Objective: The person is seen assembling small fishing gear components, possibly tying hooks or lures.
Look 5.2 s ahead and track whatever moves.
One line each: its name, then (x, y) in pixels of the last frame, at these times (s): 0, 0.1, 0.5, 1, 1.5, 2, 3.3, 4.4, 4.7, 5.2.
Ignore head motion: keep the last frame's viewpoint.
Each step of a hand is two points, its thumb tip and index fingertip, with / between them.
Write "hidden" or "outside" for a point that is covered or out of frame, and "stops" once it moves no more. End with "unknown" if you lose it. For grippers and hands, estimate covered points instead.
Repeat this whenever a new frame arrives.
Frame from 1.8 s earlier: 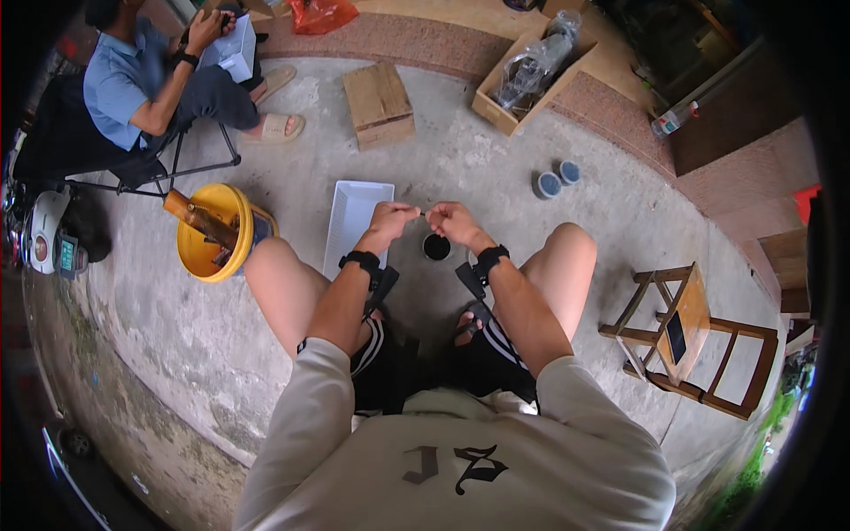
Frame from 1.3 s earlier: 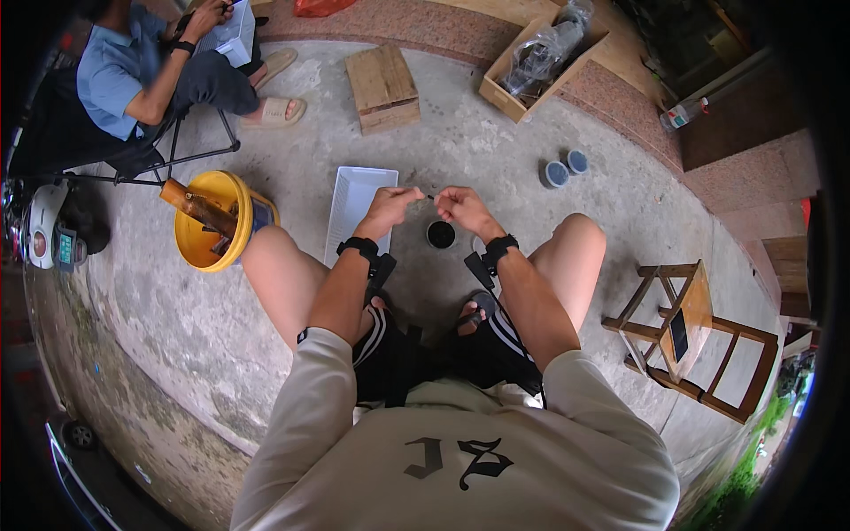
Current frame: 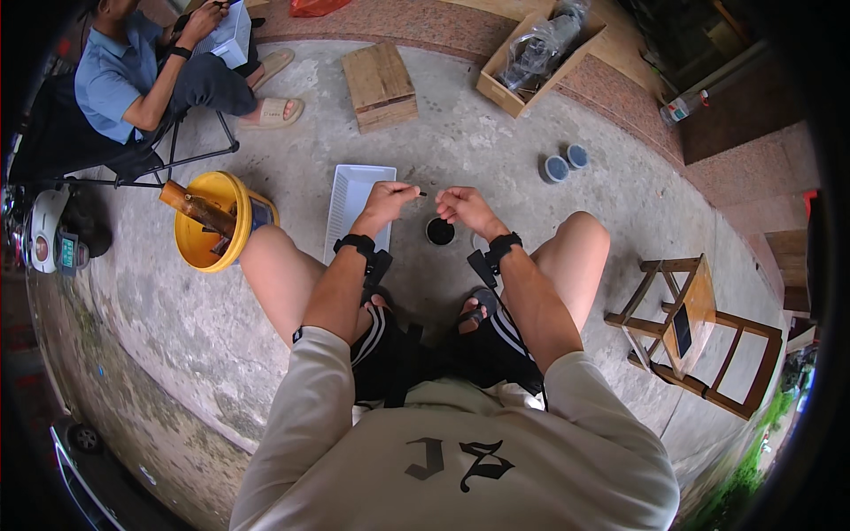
handful of small black parts: hidden hidden hidden hidden (372, 226) (413, 201) (415, 190) hidden hidden hidden
left hand: (420, 190)/(419, 195) (422, 189)/(419, 194) (415, 193)/(415, 202) (380, 201)/(379, 214) (370, 201)/(376, 210) (410, 178)/(427, 177) (417, 172)/(426, 161) (439, 178)/(437, 185) (433, 176)/(431, 182) (436, 184)/(437, 190)
right hand: (442, 196)/(439, 203) (439, 194)/(435, 203) (440, 204)/(440, 211) (447, 234)/(448, 236) (450, 215)/(450, 221) (442, 187)/(416, 192) (429, 194)/(431, 191) (450, 187)/(445, 187) (451, 182)/(447, 184) (446, 181)/(443, 187)

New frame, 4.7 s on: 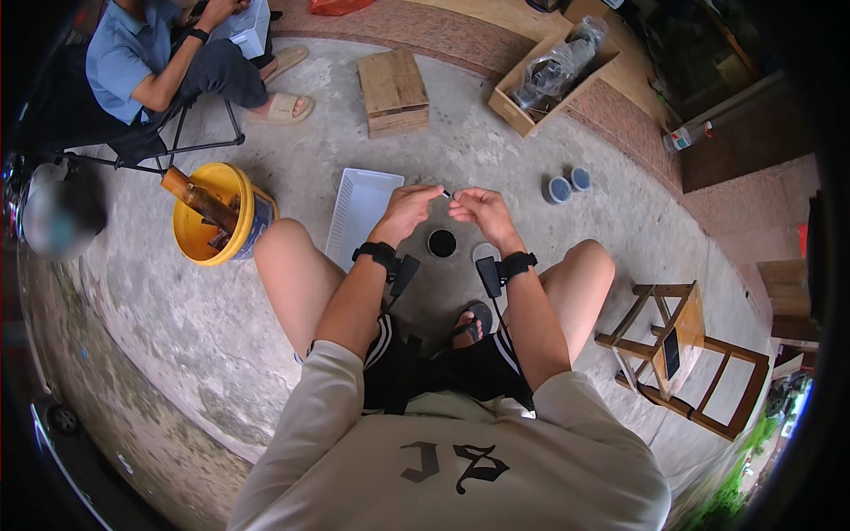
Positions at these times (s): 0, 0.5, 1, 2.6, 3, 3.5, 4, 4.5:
small black fishing component: (446, 194) (448, 205) (441, 199) hidden (426, 219) (433, 242) hidden hidden
left hand: (443, 189)/(440, 194) (445, 197)/(445, 202) (436, 197)/(436, 203) (427, 199)/(426, 200) (426, 214)/(421, 217) (432, 240)/(426, 243) stops
right hand: (460, 195)/(455, 198) (455, 194)/(451, 200) (445, 202)/(443, 202) (434, 210)/(433, 211) (444, 222)/(443, 225) (449, 250)/(451, 251) stops

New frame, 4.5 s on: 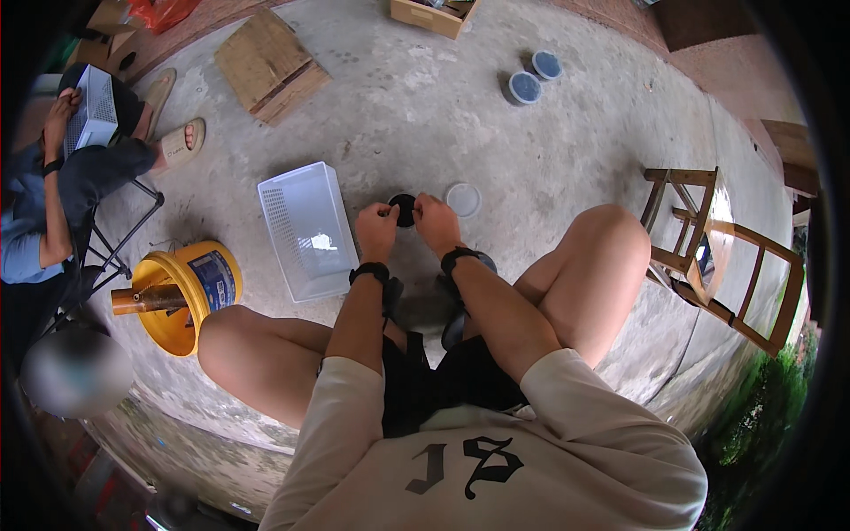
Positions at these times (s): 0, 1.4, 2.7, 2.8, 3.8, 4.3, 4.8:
left hand: (397, 205)/(389, 209) (367, 222)/(383, 228) (347, 225)/(363, 230) (346, 224)/(362, 229) (351, 232)/(367, 237) (350, 232)/(366, 237) (368, 243)/(377, 251)
right hand: (417, 212)/(418, 206) (392, 245)/(395, 204) (394, 230)/(392, 203) (394, 229)/(393, 203) (393, 235)/(398, 201) (395, 223)/(398, 204) (439, 218)/(443, 212)

